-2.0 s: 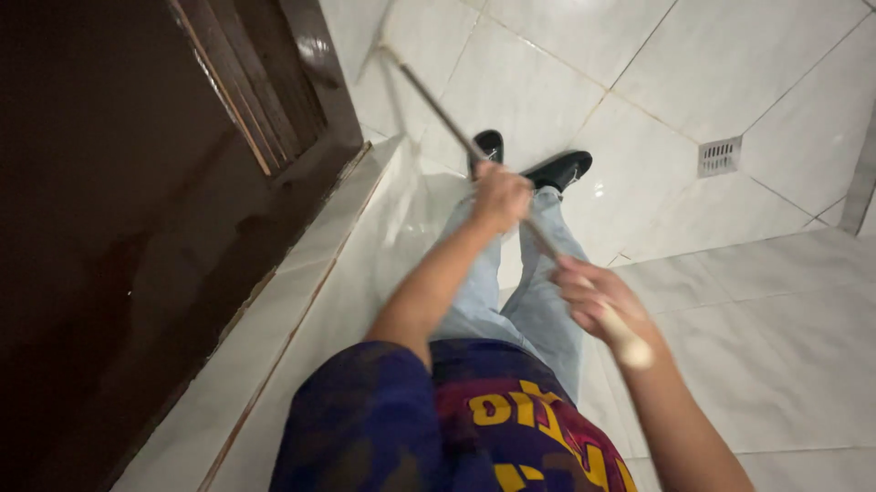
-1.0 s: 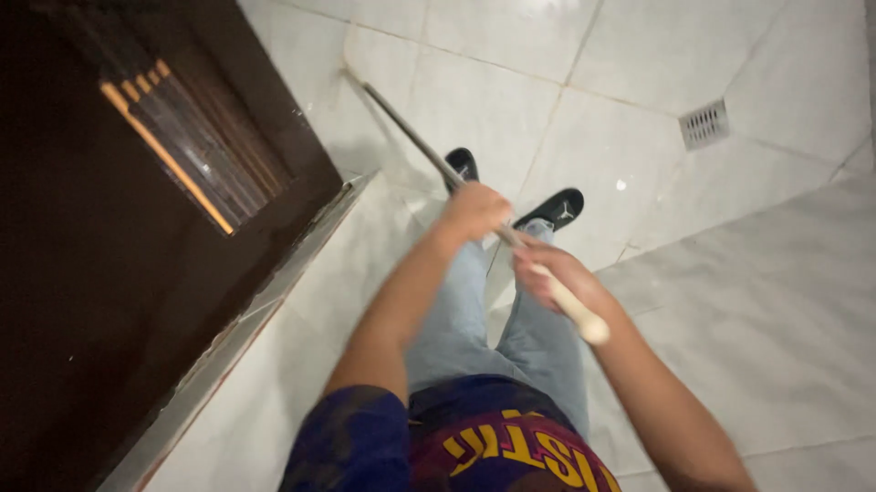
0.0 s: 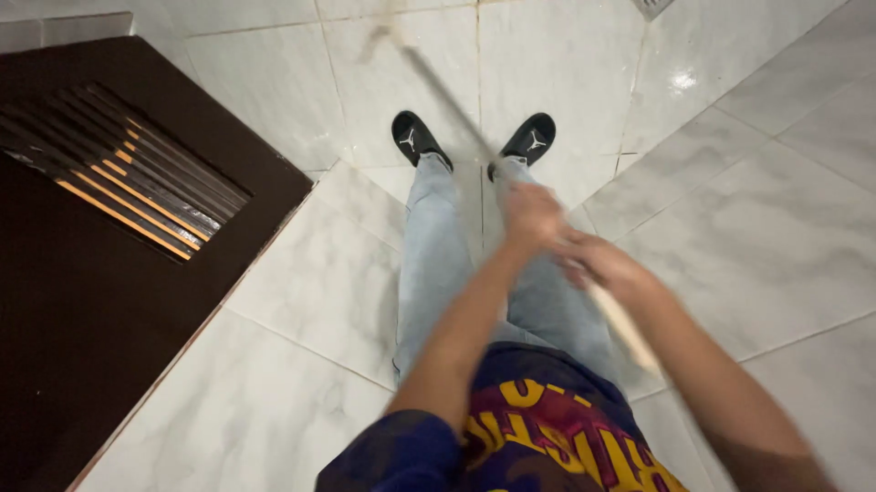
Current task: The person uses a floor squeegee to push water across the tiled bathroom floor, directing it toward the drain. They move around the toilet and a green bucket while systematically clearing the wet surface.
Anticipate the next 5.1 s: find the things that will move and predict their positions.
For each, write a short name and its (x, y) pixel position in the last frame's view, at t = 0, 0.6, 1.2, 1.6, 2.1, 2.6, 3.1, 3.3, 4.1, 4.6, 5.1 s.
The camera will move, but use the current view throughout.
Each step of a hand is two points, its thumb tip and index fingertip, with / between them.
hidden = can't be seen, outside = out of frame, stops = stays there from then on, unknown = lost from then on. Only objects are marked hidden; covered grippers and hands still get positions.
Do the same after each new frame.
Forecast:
long-handled floor squeegee: (493, 161) (430, 142) (555, 157) (513, 112) (604, 132) (571, 76) (535, 137) (510, 141) (536, 154) (646, 178) (575, 175)
left hand: (551, 198)/(556, 211) (494, 168)/(483, 179) (618, 209)/(602, 211) (573, 148)/(556, 156) (687, 181)/(654, 199) (656, 105)/(633, 119) (607, 195)/(591, 198) (585, 174)/(558, 191) (618, 197)/(587, 211) (730, 236)/(683, 248) (653, 218)/(617, 225)
right hand: (555, 250)/(549, 234) (479, 200)/(504, 210) (608, 239)/(628, 254) (581, 170)/(580, 170) (678, 216)/(695, 225) (652, 138)/(653, 143) (605, 217)/(618, 223) (572, 201)/(577, 200) (606, 216)/(615, 222) (705, 264)/(705, 264) (643, 246)/(658, 252)

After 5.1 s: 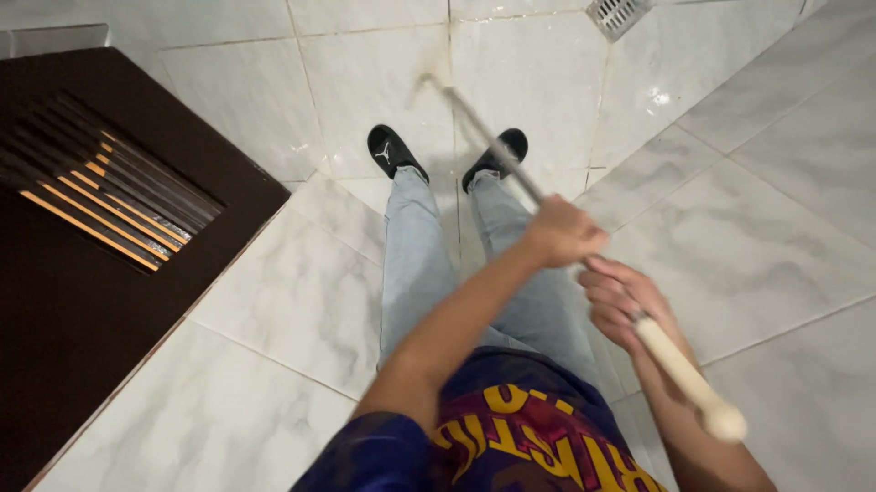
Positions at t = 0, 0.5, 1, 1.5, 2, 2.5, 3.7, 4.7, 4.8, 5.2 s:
long-handled floor squeegee: (535, 195) (507, 164) (620, 158) (533, 174) (651, 197) (530, 137) (600, 119) (591, 112) (573, 102) outside
left hand: (608, 237)/(577, 243) (573, 228)/(557, 222) (686, 210)/(656, 217) (607, 238)/(584, 238) (719, 268)/(683, 270) (576, 198)/(557, 200) (602, 217)/(564, 208) (573, 166)/(558, 122) (554, 157)/(549, 109) (441, 33)/(419, 0)
right hand: (597, 265)/(610, 271) (559, 244)/(562, 248) (672, 234)/(682, 244) (598, 259)/(611, 269) (697, 295)/(712, 305) (575, 220)/(578, 216) (574, 222)/(583, 241) (570, 204)/(574, 206) (548, 188)/(552, 191) (453, 46)/(460, 62)

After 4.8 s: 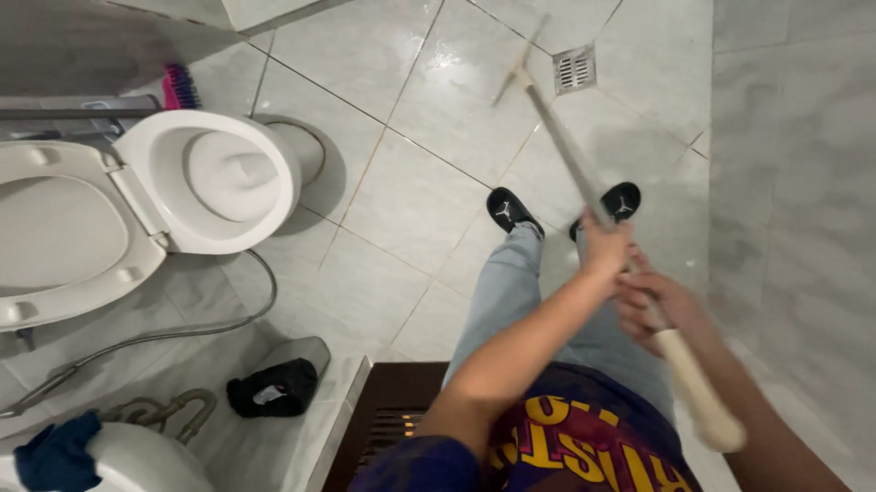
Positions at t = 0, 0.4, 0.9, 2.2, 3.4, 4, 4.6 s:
long-handled floor squeegee: (594, 205) (469, 218) (629, 217) (478, 227) (502, 223) (531, 202) (706, 160)
left hand: (623, 231)/(590, 205) (495, 224)/(471, 220) (655, 236)/(612, 214) (489, 236)/(494, 232) (509, 221)/(512, 221) (532, 207)/(533, 207) (703, 170)/(683, 167)
right hand: (631, 276)/(635, 275) (506, 258)/(516, 259) (658, 290)/(673, 301) (541, 306)/(543, 313) (596, 266)/(573, 258) (637, 242)/(628, 256) (873, 230)/(875, 235)

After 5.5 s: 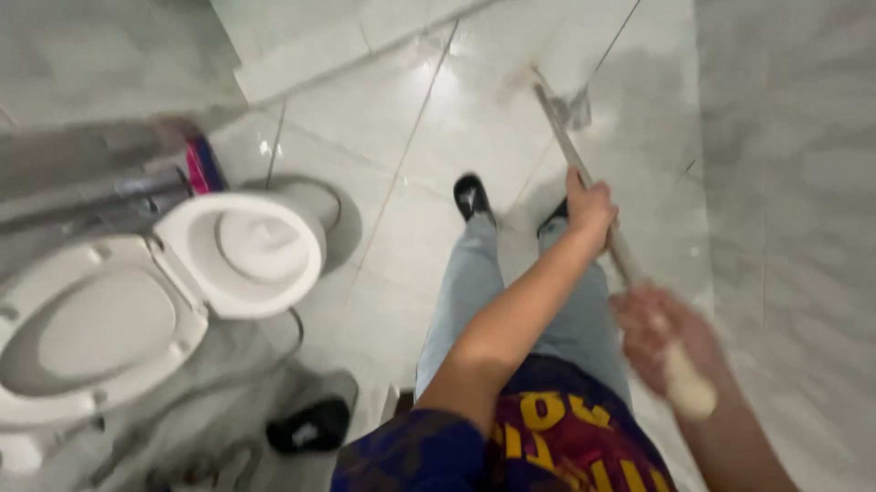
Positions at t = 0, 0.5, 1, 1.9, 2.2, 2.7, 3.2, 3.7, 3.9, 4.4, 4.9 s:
long-handled floor squeegee: (589, 186) (403, 181) (557, 195) (596, 286) (551, 237) (589, 278) (563, 299) (508, 337) (492, 343) (475, 360) (454, 397)
left hand: (597, 189)/(572, 167) (416, 180)/(397, 172) (555, 208)/(534, 185) (590, 292)/(572, 262) (534, 239)/(516, 211) (569, 270)/(556, 247) (546, 291)/(535, 260) (515, 323)/(503, 284) (498, 327)/(491, 292) (481, 359)/(476, 331) (458, 401)/(450, 384)
right hand: (645, 290)/(652, 306) (451, 232)/(460, 242) (610, 296)/(616, 309) (632, 405)/(629, 410) (591, 340)/(599, 357) (623, 387)/(628, 406) (569, 395)/(566, 428) (477, 446)/(480, 443) (453, 440)/(457, 433) (447, 451)/(450, 433) (413, 482)/(432, 461)

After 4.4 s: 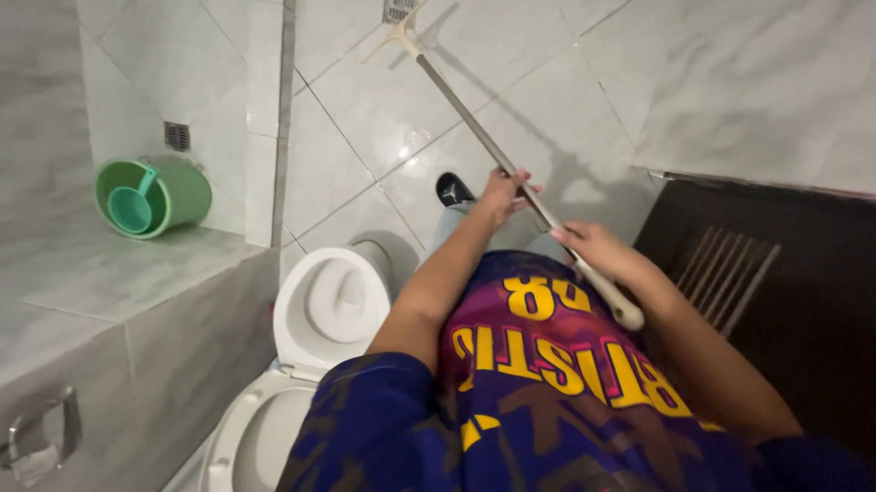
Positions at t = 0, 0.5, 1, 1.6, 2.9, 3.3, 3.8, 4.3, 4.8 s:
long-handled floor squeegee: (504, 164) (562, 228) (562, 235) (535, 218) (553, 246) (560, 251) (516, 228) (499, 213) (546, 211)
left hand: (523, 167)/(505, 165) (579, 234)/(567, 238) (578, 253)/(565, 251) (553, 235)/(532, 223) (556, 248)/(556, 254) (561, 256)/(566, 271) (523, 235)/(533, 248) (495, 226)/(488, 237) (568, 226)/(565, 230)
right hand: (556, 234)/(558, 231) (610, 319)/(610, 290) (608, 313)/(604, 292) (572, 284)/(571, 260) (559, 254)/(562, 244) (571, 257)/(572, 250) (523, 233)/(527, 233) (492, 205)/(497, 202) (580, 254)/(594, 267)

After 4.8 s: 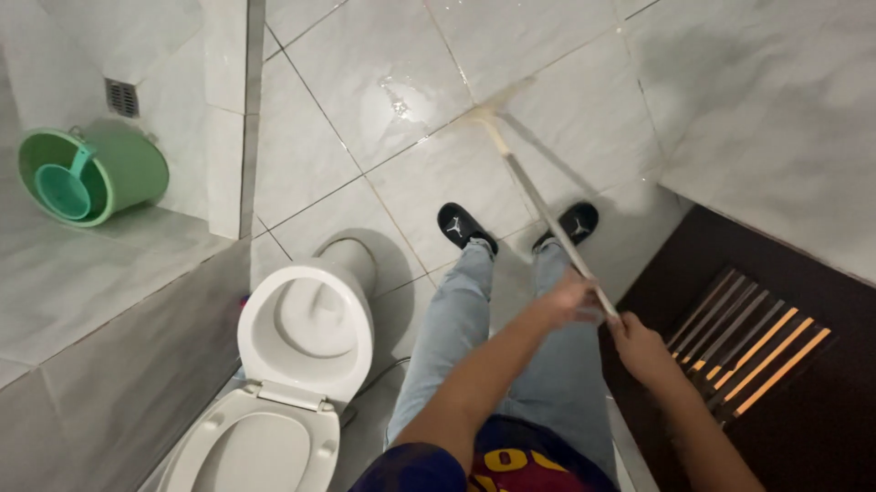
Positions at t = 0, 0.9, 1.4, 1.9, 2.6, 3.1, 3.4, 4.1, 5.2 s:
long-handled floor squeegee: (569, 250) (613, 210) (680, 206) (617, 127) (538, 132) (577, 119) (451, 119) (464, 112) (385, 35)
left hand: (595, 275)/(589, 273) (649, 249)/(619, 232) (714, 262)/(680, 240) (651, 165)/(617, 141) (516, 186)/(503, 176) (531, 157)/(527, 143) (385, 157)/(385, 145) (396, 112)/(397, 117) (310, 45)/(310, 40)
right hand: (606, 315)/(618, 322) (645, 285)/(644, 258) (714, 295)/(716, 283) (651, 194)/(643, 196) (507, 159)/(505, 163) (551, 137)/(533, 149) (433, 126)/(409, 142) (462, 124)/(440, 129) (361, 31)/(336, 62)

